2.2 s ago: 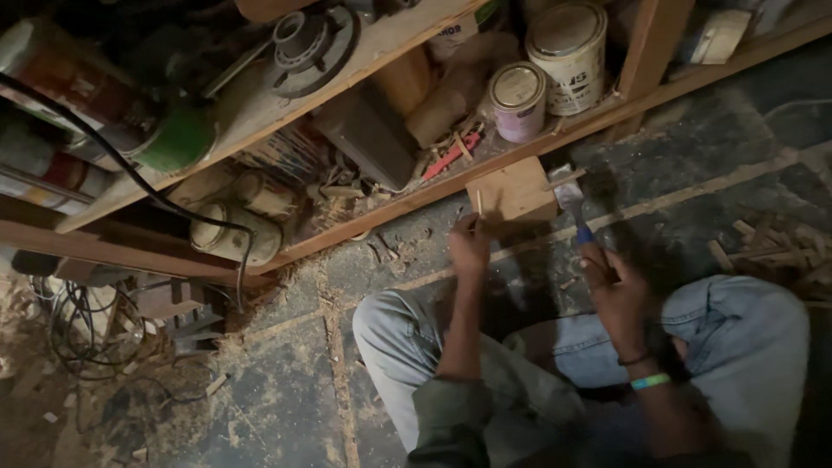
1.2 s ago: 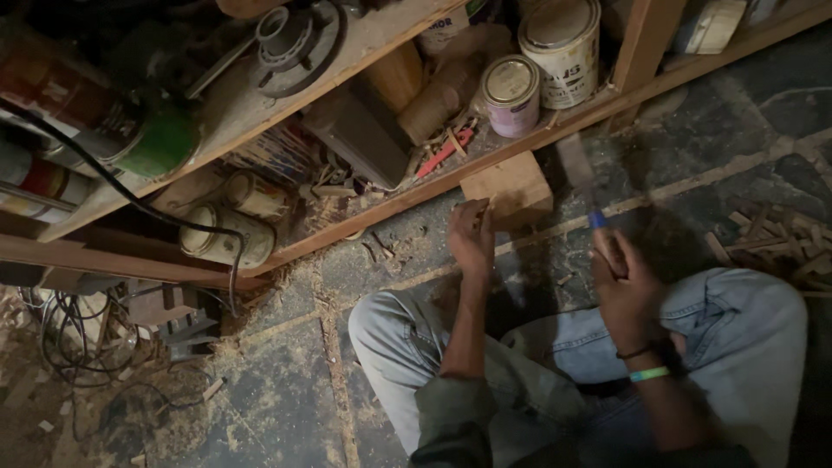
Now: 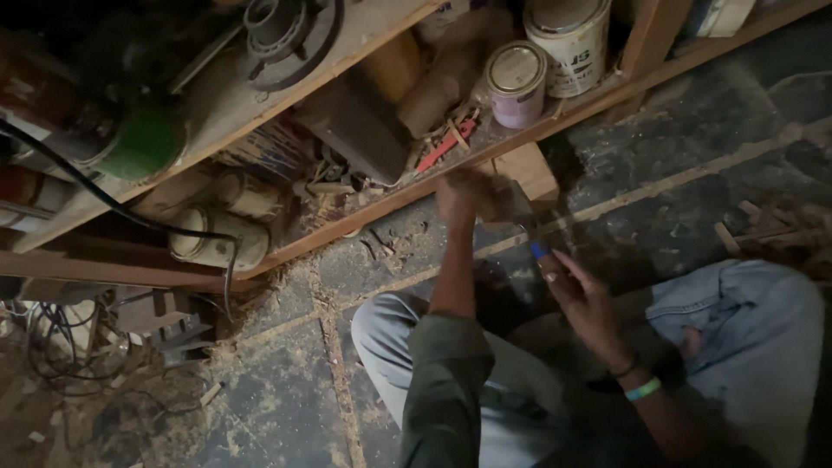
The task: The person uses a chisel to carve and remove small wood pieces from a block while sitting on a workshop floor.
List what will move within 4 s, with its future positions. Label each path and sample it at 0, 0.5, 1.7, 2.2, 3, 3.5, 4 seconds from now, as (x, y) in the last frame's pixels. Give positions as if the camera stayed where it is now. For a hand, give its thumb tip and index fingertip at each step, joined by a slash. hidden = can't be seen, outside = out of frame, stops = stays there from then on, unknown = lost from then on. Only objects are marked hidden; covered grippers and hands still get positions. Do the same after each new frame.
chisel with blue-collared wooden handle: (537, 247) (514, 254) (518, 237) (554, 251) (547, 244) (563, 244) (554, 249)
small wooden stick: (493, 169) (484, 177) (458, 178) (473, 176) (494, 173) stops
left hand: (479, 179)/(471, 179) (485, 188)/(470, 197) (460, 181)/(448, 172) (473, 188)/(463, 168) (488, 181)/(475, 184) (476, 188)/(469, 184) (482, 171)/(479, 169)
right hand: (551, 277)/(556, 250) (521, 286)/(529, 257) (526, 268)/(533, 239) (563, 282)/(567, 255) (554, 275)/(558, 245) (573, 278)/(575, 247) (566, 280)/(569, 252)

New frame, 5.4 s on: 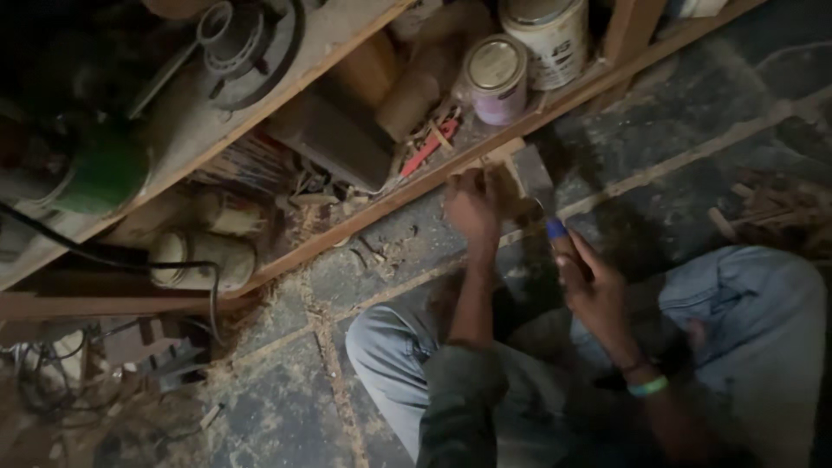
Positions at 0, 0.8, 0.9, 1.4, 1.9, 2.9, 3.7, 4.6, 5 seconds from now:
chisel with blue-collared wooden handle: (554, 227) (536, 248) (532, 241) (513, 223) (534, 220) (612, 199) (515, 248) (496, 228) (488, 227)
small wooden stick: (485, 166) (485, 166) (485, 164) (481, 168) (477, 173) (498, 264) hidden hidden hidden
left hand: (485, 171)/(473, 171) (482, 169)/(476, 170) (482, 171)/(479, 172) (480, 177)/(447, 181) (471, 180)/(453, 177) (503, 279)/(503, 274) (346, 379)/(337, 371) (552, 151)/(544, 144) (582, 150)/(580, 144)
right hand: (561, 265)/(570, 231) (548, 275)/(551, 246) (543, 271)/(548, 244) (523, 252)/(524, 226) (543, 254)/(548, 224) (611, 231)/(626, 203) (525, 276)/(529, 246) (523, 262)/(520, 255) (517, 265)/(516, 265)

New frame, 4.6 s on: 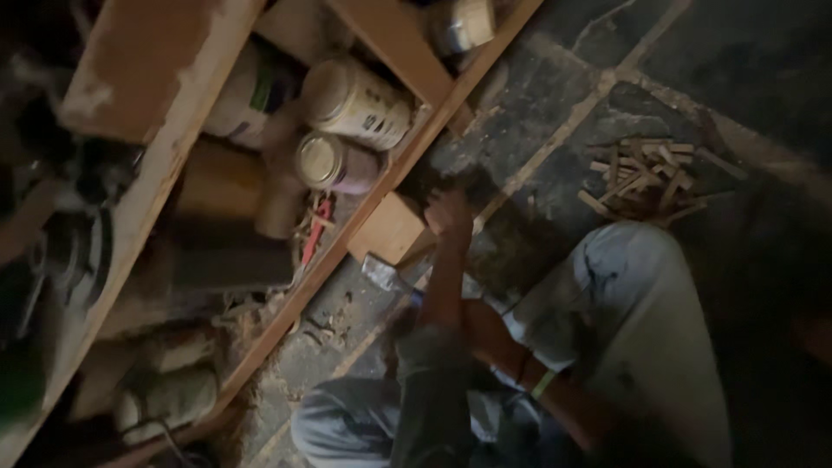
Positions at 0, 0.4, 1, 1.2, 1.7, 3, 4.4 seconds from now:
chisel with blue-collared wooden handle: (415, 295) (414, 294) (430, 296) (430, 304) (439, 312) (456, 278) (439, 288)
small wooden stick: hidden (457, 199) (430, 291) (423, 304) (409, 289) (391, 244) (402, 231)
left hand: (457, 201)/(449, 197) (459, 205)/(457, 200) (429, 295)/(423, 285) (428, 301)/(414, 297) (416, 299)/(413, 296) (396, 249)/(393, 254) (399, 239)/(377, 253)
right hand: (446, 319)/(447, 309) (449, 319)/(452, 318) (457, 321)/(448, 296) (457, 324)/(449, 303) (453, 325)/(453, 315) (470, 303)/(474, 275) (451, 312)/(449, 281)

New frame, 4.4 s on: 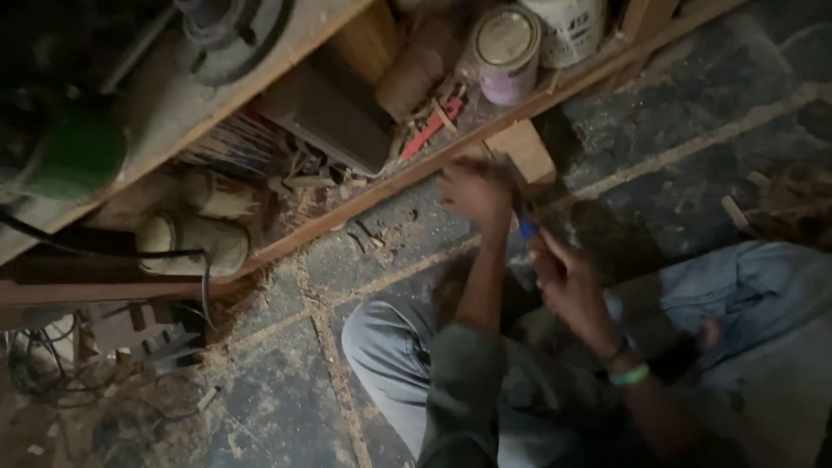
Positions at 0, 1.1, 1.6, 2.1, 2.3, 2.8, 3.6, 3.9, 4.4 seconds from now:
chisel with blue-collared wooden handle: (526, 227) (565, 231) (560, 234) (541, 245) (524, 243) (504, 211) (563, 232) (540, 247) (524, 245)
left hand: (483, 160)/(452, 167) (494, 172)/(488, 168) (489, 167)/(480, 177) (484, 165)/(482, 172) (480, 172)/(448, 174) (464, 166)/(432, 173) (491, 165)/(481, 168) (490, 166)/(479, 166) (477, 178)/(455, 184)
right hand: (535, 258)/(537, 224) (573, 266)/(580, 234) (569, 269)/(577, 236) (550, 276)/(555, 248) (530, 271)/(538, 243) (508, 237)/(512, 207) (569, 265)/(578, 234) (550, 279)/(559, 247) (533, 272)/(539, 245)

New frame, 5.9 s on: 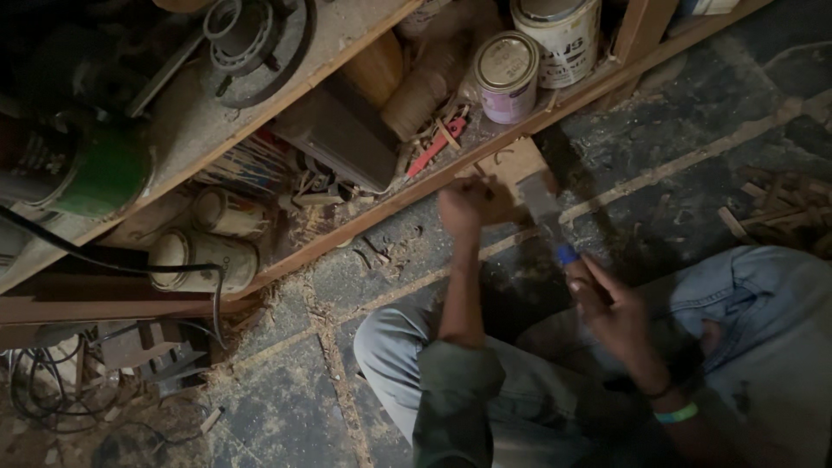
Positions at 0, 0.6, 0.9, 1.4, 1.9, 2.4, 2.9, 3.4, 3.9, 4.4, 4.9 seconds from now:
chisel with blue-collared wooden handle: (566, 254) (549, 259) (550, 256) (548, 260) (550, 259) (544, 254) (538, 247) (547, 249) (555, 262) (543, 253) (545, 238)
small wooden stick: (480, 173) (483, 171) (503, 172) (574, 301) (580, 314) (570, 319) hidden hidden hidden hidden hidden
left hand: (481, 182)/(480, 184) (486, 180)/(477, 180) (506, 192)/(501, 188) (569, 298)/(568, 300) (584, 318)/(577, 310) (560, 326)/(566, 315) (325, 343)/(343, 356) (321, 307)/(326, 312) (284, 391)/(282, 387) (492, 278)/(498, 272) (721, 212)/(729, 203)
right hand: (576, 288)/(583, 258) (560, 292)/(565, 262) (560, 288)/(567, 261) (559, 289)/(565, 259) (555, 287)/(562, 258) (554, 284)/(560, 254) (552, 276)/(551, 250) (555, 280)/(560, 248) (565, 290)/(566, 261) (557, 285)/(553, 266) (551, 278)/(547, 268)

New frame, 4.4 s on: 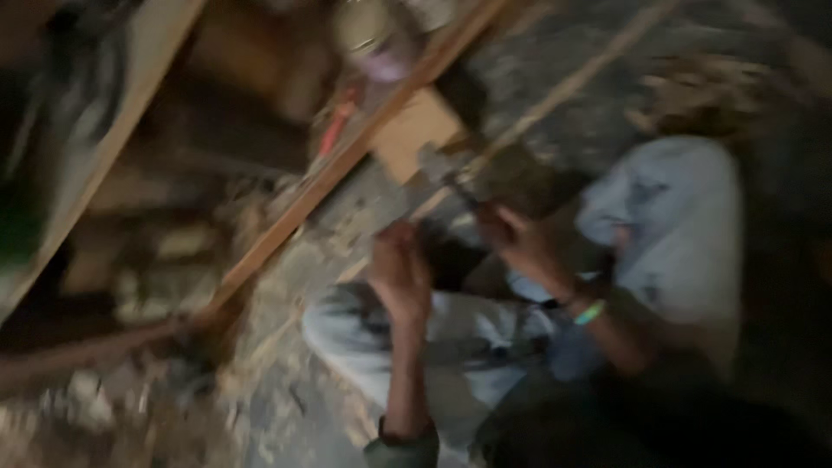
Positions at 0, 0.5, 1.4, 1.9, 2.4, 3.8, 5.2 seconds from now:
chisel with blue-collared wooden handle: (471, 202) (471, 186) (493, 181) (491, 194) (484, 199) (440, 179) (489, 189)
small wooden stick: hidden hidden (411, 140) (409, 136) (423, 125) (415, 126) (414, 143)
left hand: (403, 237)/(407, 230) (626, 117)/(634, 107) (411, 147)/(408, 149) (414, 149)/(411, 154) (412, 141)/(409, 142) (416, 150)/(397, 163) (412, 152)/(408, 151)
right hand: (488, 227)/(485, 211) (484, 223)/(482, 214) (504, 211)/(508, 187) (506, 222)/(508, 197) (500, 225)/(501, 196) (450, 207)/(455, 182) (503, 215)/(504, 185)

